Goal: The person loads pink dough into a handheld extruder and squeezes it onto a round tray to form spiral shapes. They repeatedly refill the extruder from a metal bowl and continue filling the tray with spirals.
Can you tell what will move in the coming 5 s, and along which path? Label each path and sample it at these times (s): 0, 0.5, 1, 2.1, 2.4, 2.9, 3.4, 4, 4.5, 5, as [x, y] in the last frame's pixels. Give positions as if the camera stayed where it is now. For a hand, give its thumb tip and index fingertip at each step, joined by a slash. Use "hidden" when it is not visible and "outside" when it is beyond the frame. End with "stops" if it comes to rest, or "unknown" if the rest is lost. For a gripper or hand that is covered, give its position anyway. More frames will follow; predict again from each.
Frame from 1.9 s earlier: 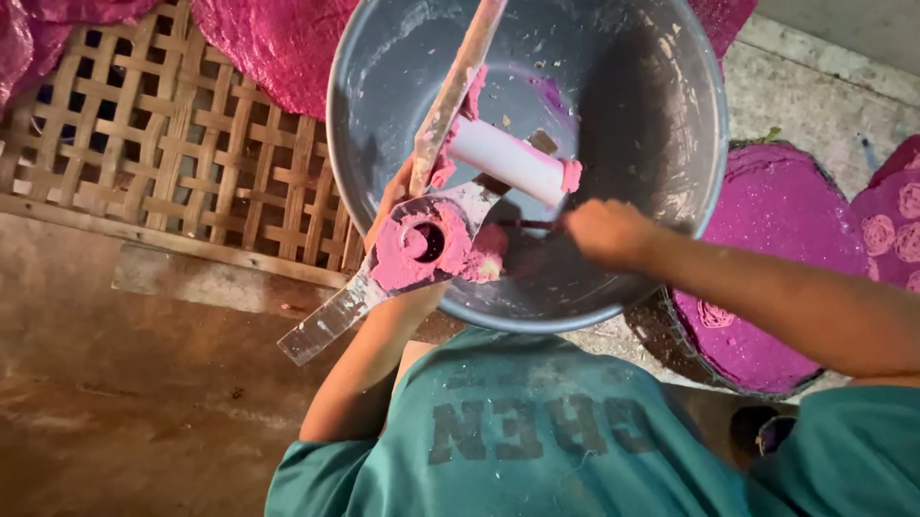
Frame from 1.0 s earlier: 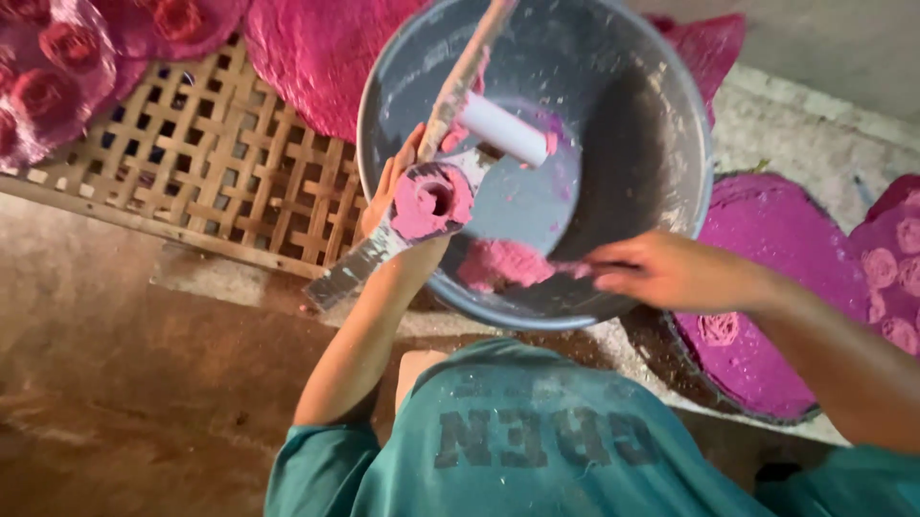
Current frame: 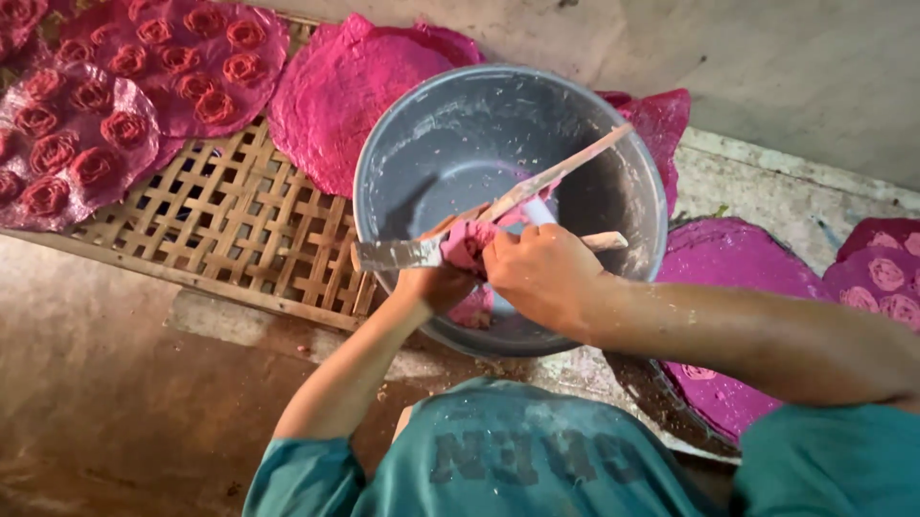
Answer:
wooden extruder half with barrel and green nozzle: [460, 247] [453, 249] [444, 239] [413, 186] [385, 216] [384, 197] [389, 187] [509, 290] [682, 336] [848, 327]
wooden extruder handle with white plunger: [520, 195] [512, 184] [504, 167] [419, 107] [459, 154] [429, 99] [395, 92] [622, 237] [754, 368] [918, 347]
dough-covered metal spoon: [482, 244] [474, 247] [461, 237] [462, 242] [540, 130] [517, 151] [489, 196] [514, 238] [533, 270] [533, 270]
left hand: [499, 271]/[494, 217] [480, 249]/[480, 197] [476, 251]/[466, 180] [435, 203]/[405, 155] [402, 252]/[412, 214] [421, 228]/[422, 202] [420, 221]/[416, 190] [531, 333]/[548, 302] [719, 405]/[735, 368] [712, 288]/[708, 243]
right hand: [515, 268]/[513, 260] [509, 260]/[509, 249] [498, 248]/[497, 236] [492, 267]/[480, 242] [587, 150]/[573, 119] [540, 179]/[531, 148] [514, 220]/[512, 207] [683, 218]/[594, 179] [760, 397]/[766, 360] outside/[842, 361]

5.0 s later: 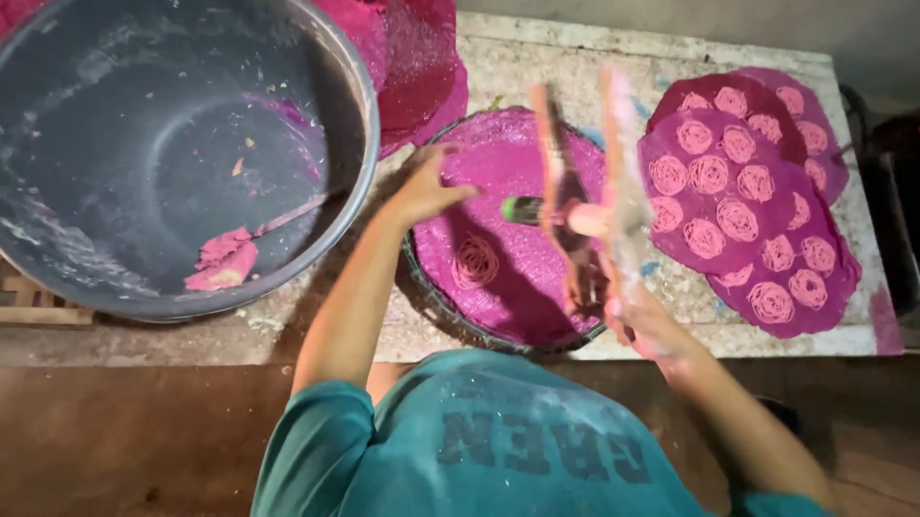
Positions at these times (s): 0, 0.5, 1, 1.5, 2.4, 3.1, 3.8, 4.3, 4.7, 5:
wooden extruder half with barrel and green nozzle: [563, 213] [574, 219] [494, 241] [482, 226] [489, 211] [527, 182] [503, 236] [478, 233] [480, 233] [475, 211]
wooden extruder handle with white plunger: [621, 218] [628, 221] [534, 221] [517, 207] [521, 195] [559, 180] [532, 210] [505, 218] [506, 215] [501, 199]
left hand: [473, 196]/[463, 146] [443, 234]/[393, 196] [414, 132]/[439, 138] [395, 128]/[418, 142] [408, 119]/[431, 129] [471, 271]/[474, 221] [390, 181]/[430, 155] [400, 156]/[421, 170] [392, 149]/[415, 167] [389, 126]/[411, 145]
right hand: [615, 301]/[576, 247] [642, 280]/[590, 251] [577, 245]/[557, 294] [554, 235]/[555, 276] [560, 223]/[570, 258] [585, 215]/[563, 231] [581, 238]/[562, 287] [541, 231]/[550, 268] [543, 229]/[553, 268] [539, 215]/[537, 236]

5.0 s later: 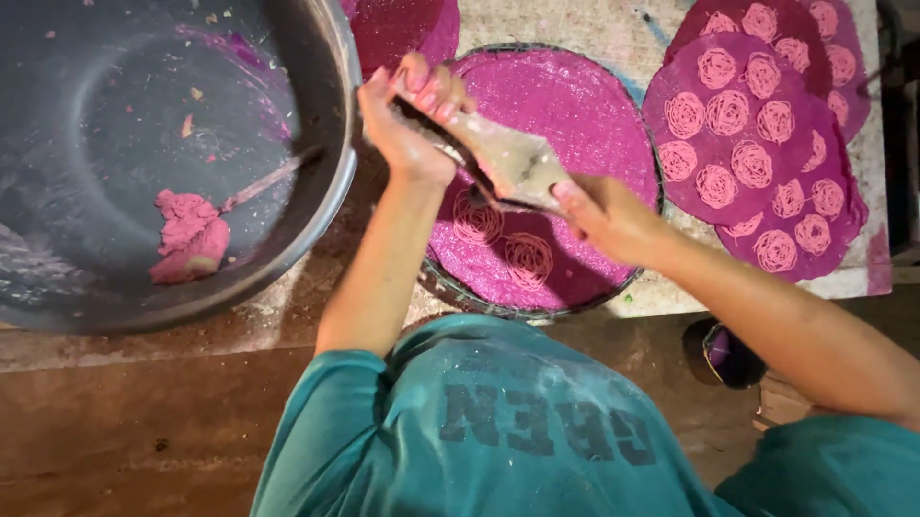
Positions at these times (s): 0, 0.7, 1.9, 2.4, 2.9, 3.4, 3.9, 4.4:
wooden extruder half with barrel and green nozzle: [486, 180] [498, 173] [10, 263] outside outside outside outside outside
wooden extruder handle with white plunger: [517, 165] [534, 159] [364, 349] outside outside outside outside outside
lump of pink dough: [190, 240] [190, 240] [190, 240] [190, 240] [178, 264] [214, 265] [159, 258] [170, 250]
left hand: [380, 70]/[409, 97] [447, 130]/[489, 169] [83, 319]/[125, 265] outside outside outside outside outside
right hand: [561, 186]/[554, 205] [577, 184]/[562, 181] [412, 303]/[428, 253] [107, 186]/[97, 108] [134, 250]/[127, 245] [113, 274]/[120, 259] [112, 292]/[101, 276] outside

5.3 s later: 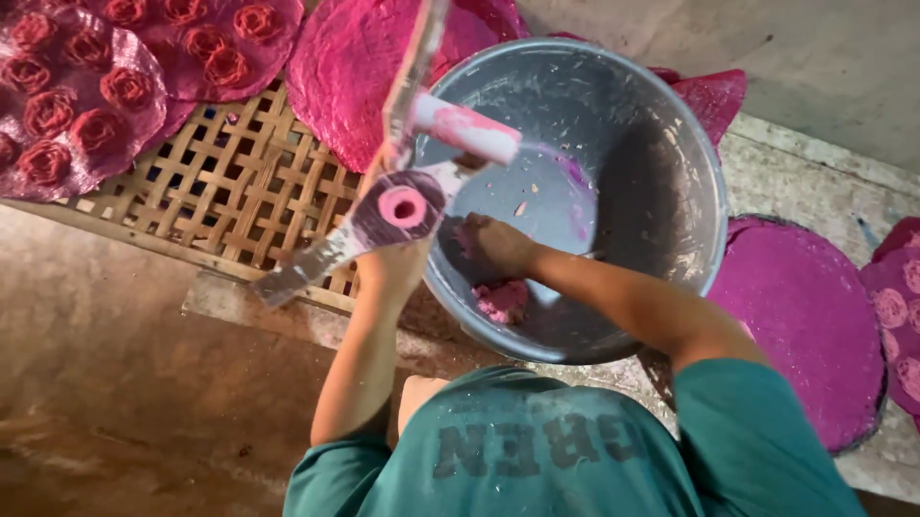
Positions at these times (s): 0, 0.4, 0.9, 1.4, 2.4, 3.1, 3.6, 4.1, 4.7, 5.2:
wooden extruder half with barrel and green nozzle: [401, 208] [436, 213] [636, 274] [849, 408] [895, 350] [915, 401] outside [871, 374] [853, 360] [857, 356]
wooden extruder handle with white plunger: [405, 112] [443, 112] [877, 270] outside outside outside outside outside [909, 365] [917, 354]
round tray with magenta liner: [776, 330] [776, 330] [776, 330] [776, 330] [759, 320] outside stops
left hand: [436, 200]/[417, 176] [452, 203]/[429, 162] [651, 331]/[675, 305] [883, 452]/[895, 408] [723, 272]/[682, 226] [878, 289]/outside [908, 326]/outside [808, 264]/[840, 271] [801, 247]/[828, 258] [801, 239]/[843, 248]
right hand: [468, 258]/[456, 239] [549, 239]/[519, 230] outside outside outside/[914, 410] outside/[908, 443] outside outside/[901, 443] outside/[888, 430] outside/[899, 417]

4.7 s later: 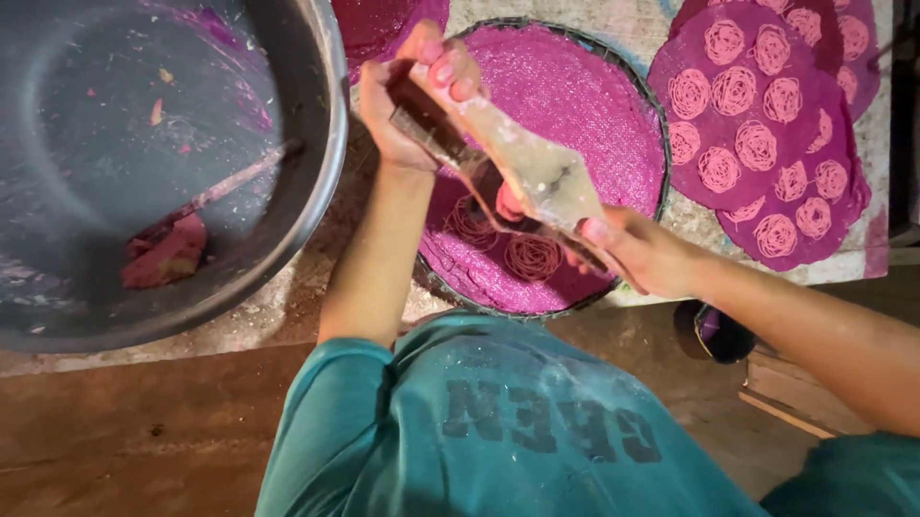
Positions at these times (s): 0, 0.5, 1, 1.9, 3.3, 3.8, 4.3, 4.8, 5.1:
wooden extruder half with barrel and green nozzle: [496, 194] [511, 183] [529, 143] [557, 163] [555, 130] [494, 160] [462, 117] [466, 107] [467, 122]
wooden extruder handle with white plunger: [549, 180] [565, 161] [582, 135] [601, 150] [596, 125] [535, 134] [490, 93] [497, 83] [495, 97]
left hand: [378, 60]/[419, 66] [410, 42]/[457, 40] [439, 198]/[456, 146] [476, 47]/[505, 56] [520, 110]/[537, 119] [365, 18]/[433, 24] [331, 1]/[362, 24] outside/[377, 8] [348, 1]/[372, 24]
right hand: [592, 222]/[571, 250] [611, 206]/[579, 232] [625, 184]/[584, 199] [636, 182]/[629, 232] [630, 163]/[630, 193] [583, 157]/[559, 209] [527, 113]/[537, 149] [539, 98]/[546, 133] [537, 111]/[542, 151]

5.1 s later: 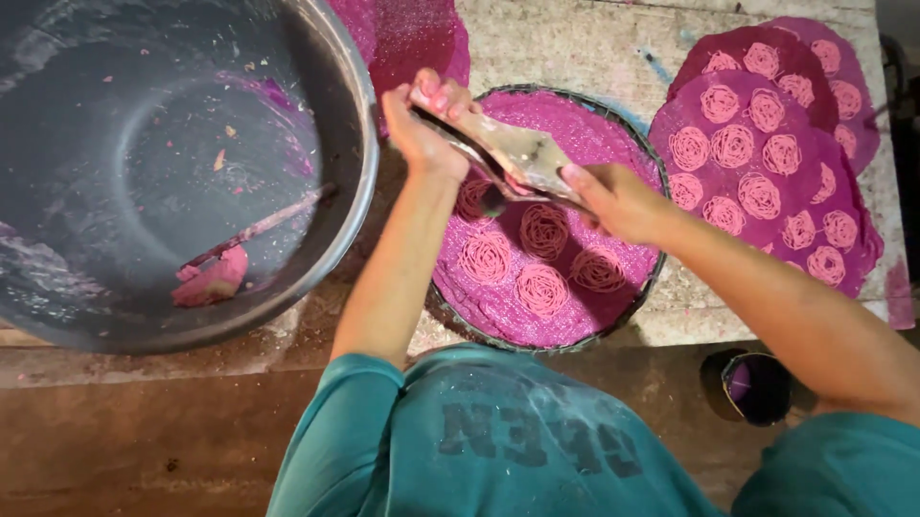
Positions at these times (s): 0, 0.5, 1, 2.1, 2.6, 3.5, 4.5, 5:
wooden extruder half with barrel and green nozzle: [503, 180] [502, 157] [522, 101] outside outside outside outside outside
wooden extruder handle with white plunger: [529, 158] [532, 139] [558, 93] [61, 463] outside outside outside outside
lump of pink dough: [211, 277] [211, 277] [211, 277] [211, 277] [211, 277] [136, 309] [139, 319] [144, 303]
left hand: [406, 82]/[425, 99] [428, 106]/[471, 146] [435, 192]/[434, 147] outside outside outside outside outside
right hand: [567, 171]/[571, 206] [573, 165]/[566, 162] [591, 135]/[566, 130] [93, 444]/[155, 376] [121, 228]/[109, 184] [80, 330]/[55, 326] [59, 312]/[68, 294] [30, 264]/[40, 242]

